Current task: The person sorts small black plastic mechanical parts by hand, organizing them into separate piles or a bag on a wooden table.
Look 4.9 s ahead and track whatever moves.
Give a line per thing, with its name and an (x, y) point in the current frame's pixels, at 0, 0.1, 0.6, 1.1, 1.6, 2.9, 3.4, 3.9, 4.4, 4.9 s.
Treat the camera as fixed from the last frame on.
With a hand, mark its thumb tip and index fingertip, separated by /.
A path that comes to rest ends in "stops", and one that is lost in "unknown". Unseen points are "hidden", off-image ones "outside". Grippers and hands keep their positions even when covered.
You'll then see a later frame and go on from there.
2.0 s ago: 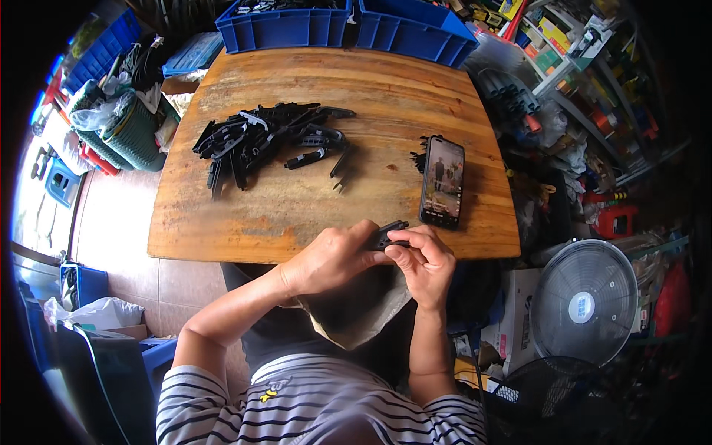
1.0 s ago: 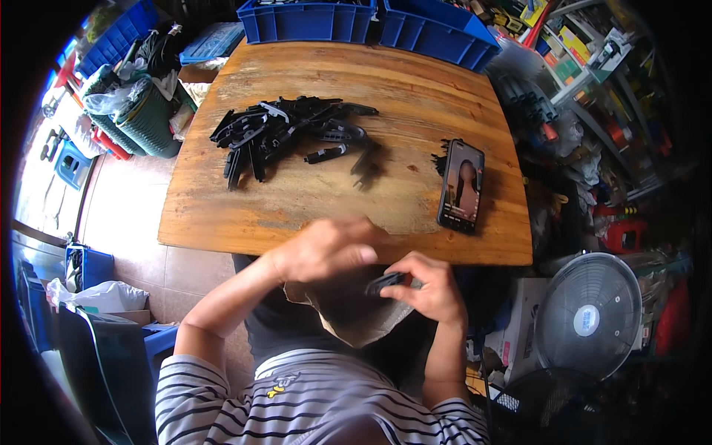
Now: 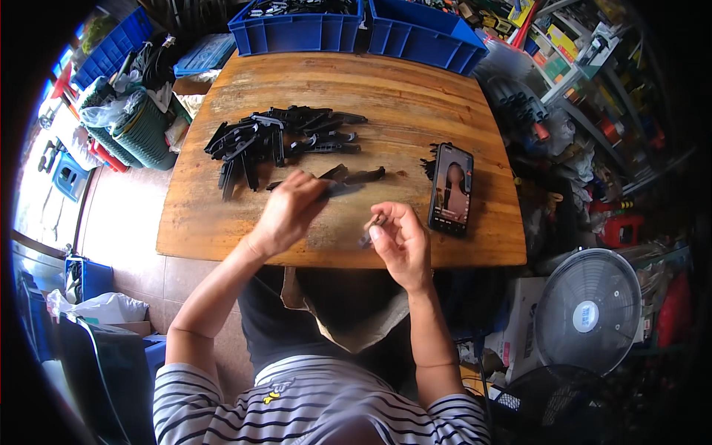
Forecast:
black smartphone: (451, 189) (451, 189) (451, 189) (451, 189) (451, 189) (437, 182) (469, 187) (497, 195) (452, 194) (451, 196)
long black plastic housing: (337, 190) (356, 208) (381, 229) (383, 239) (384, 263) hidden hidden hidden hidden hidden
small black plastic insert: (372, 230) (365, 231) (387, 240) (392, 246) hidden hidden hidden hidden hidden hidden
long black plastic housing: (278, 185) (278, 185) (278, 185) (278, 185) (278, 185) (286, 196) (285, 200) (285, 200) (285, 200) (287, 193)
bunch of small black plastic inserts: (429, 164) (429, 164) (429, 164) (429, 164) (429, 164) (429, 164) (429, 164) (460, 194) (373, 169) (373, 169)
left hand: (325, 207)/(327, 192) (344, 224)/(343, 210) (373, 254)/(372, 231) (373, 261)/(365, 239) (368, 279)/(364, 256) (279, 207)/(284, 187) (425, 153)/(422, 139) (457, 210)/(463, 187) (343, 138)/(345, 112) (273, 203)/(277, 186)
right hand: (371, 229)/(372, 212) (368, 236)/(369, 218) (383, 246)/(394, 233) (380, 250)/(397, 223) (375, 271)/(384, 255) (414, 178)/(445, 146) (450, 222)/(496, 200) (468, 228)/(507, 216) (431, 225)/(469, 192) (374, 208)/(374, 199)

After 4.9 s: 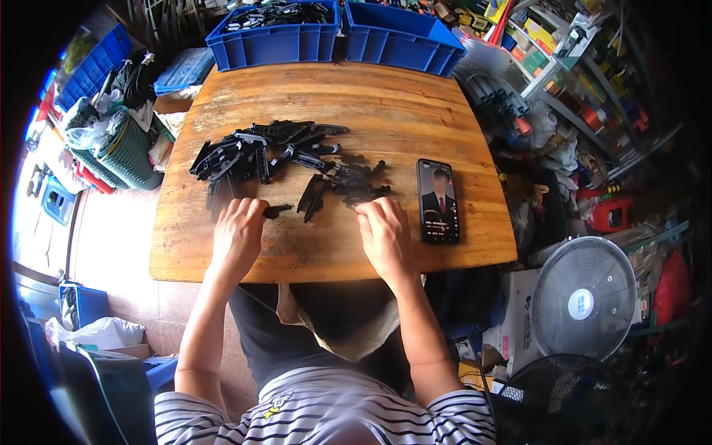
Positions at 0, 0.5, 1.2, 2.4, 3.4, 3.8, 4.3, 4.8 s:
long black plastic housing: (274, 210) (359, 235) (376, 251) hidden hidden hidden hidden hidden
long black plastic housing: (308, 192) (308, 192) (308, 192) (295, 187) (377, 242) (379, 245) (386, 262) hidden
long black plastic housing: (315, 202) (315, 202) (315, 202) (315, 202) (315, 202) (315, 202) (315, 202) (334, 218)
small black plastic insert: hidden (364, 256) (386, 257) hidden hidden hidden hidden hidden
small black plastic insert: hidden hidden hidden hidden (369, 210) (369, 210) (369, 210) (372, 227)
left hand: (261, 221)/(263, 204) (346, 257)/(352, 237) (374, 273)/(363, 255) (289, 187)/(297, 157) (369, 264)/(367, 247) (374, 269)/(364, 249) (378, 280)/(375, 258) (322, 198)/(329, 173)
right hand: (360, 218)/(360, 210) (372, 262)/(375, 249) (375, 261)/(386, 241) (370, 204)/(366, 194) (387, 257)/(389, 245) (388, 257)/(395, 244) (385, 270)/(397, 248) (368, 222)/(367, 203)

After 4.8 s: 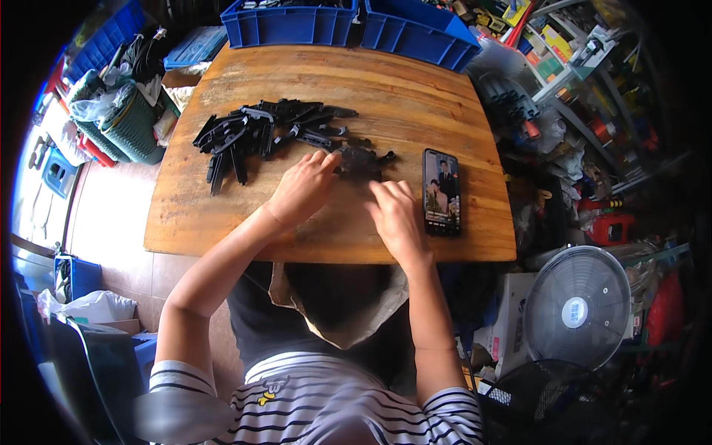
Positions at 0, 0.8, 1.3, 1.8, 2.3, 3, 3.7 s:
long black plastic housing: (337, 199) (365, 224) (378, 231) (370, 279) hidden hidden hidden
small black plastic insert: (375, 211) (377, 238) (386, 240) hidden hidden hidden hidden
long black plastic housing: hidden hidden hidden hidden (324, 150) (305, 157) (339, 186)
left hand: (326, 180)/(336, 155) (351, 244)/(356, 238) (374, 257)/(361, 238) (348, 222)/(351, 204) (306, 171)/(312, 163) (292, 175)/(294, 167) (322, 207)/(324, 193)
right hand: (371, 207)/(372, 188) (377, 243)/(381, 231) (378, 247)/(388, 226) (363, 288)/(376, 265) (365, 190)/(367, 181) (370, 209)/(370, 201) (375, 226)/(380, 213)

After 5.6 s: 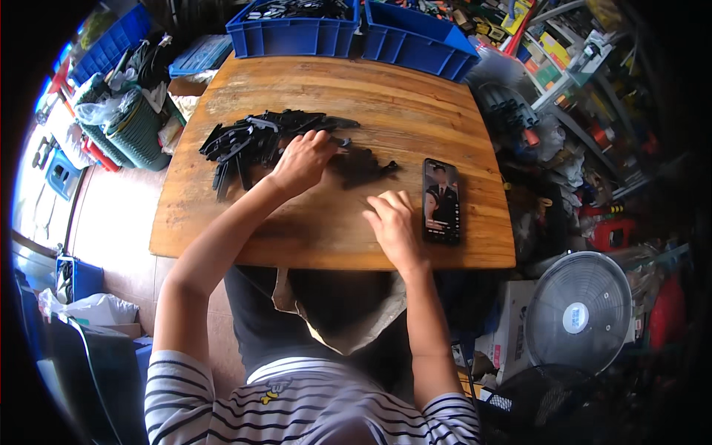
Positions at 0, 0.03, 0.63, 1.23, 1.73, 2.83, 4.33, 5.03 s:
long black plastic housing: (336, 141) (335, 140) (307, 181) (383, 238) (384, 248) hidden hidden hidden
small black plastic insert: hidden hidden (387, 233) (391, 249) (392, 253) hidden hidden hidden
long black plastic housing: hidden hidden hidden hidden hidden (298, 182) (366, 232) (380, 258)
left hand: (322, 158)/(329, 152) (321, 159)/(328, 154) (300, 197)/(295, 181) (369, 263)/(369, 248) (377, 271)/(360, 257) (294, 186)/(301, 155) (365, 252)/(349, 238) (359, 258)/(360, 233)
right hand: (370, 214)/(373, 201) (370, 213)/(373, 201) (379, 237)/(382, 226) (386, 256)/(387, 242) (383, 260)/(394, 230) (380, 185)/(377, 172) (377, 239)/(384, 226) (370, 275)/(377, 257)

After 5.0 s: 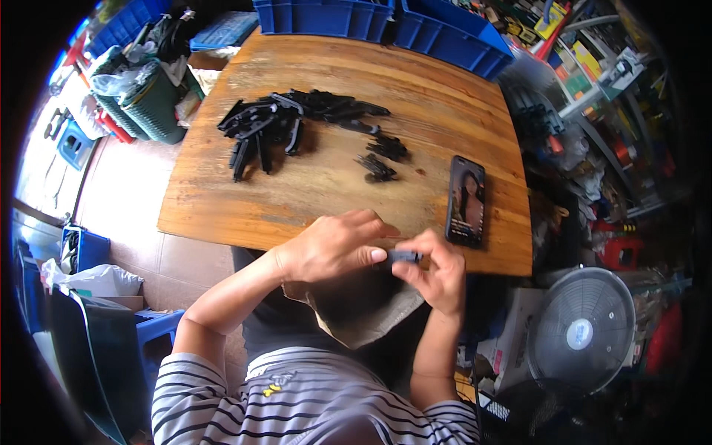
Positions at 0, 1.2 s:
left hand: (380, 254)/(383, 228) (363, 220)/(377, 217)
right hand: (389, 273)/(399, 255) (390, 225)/(395, 212)

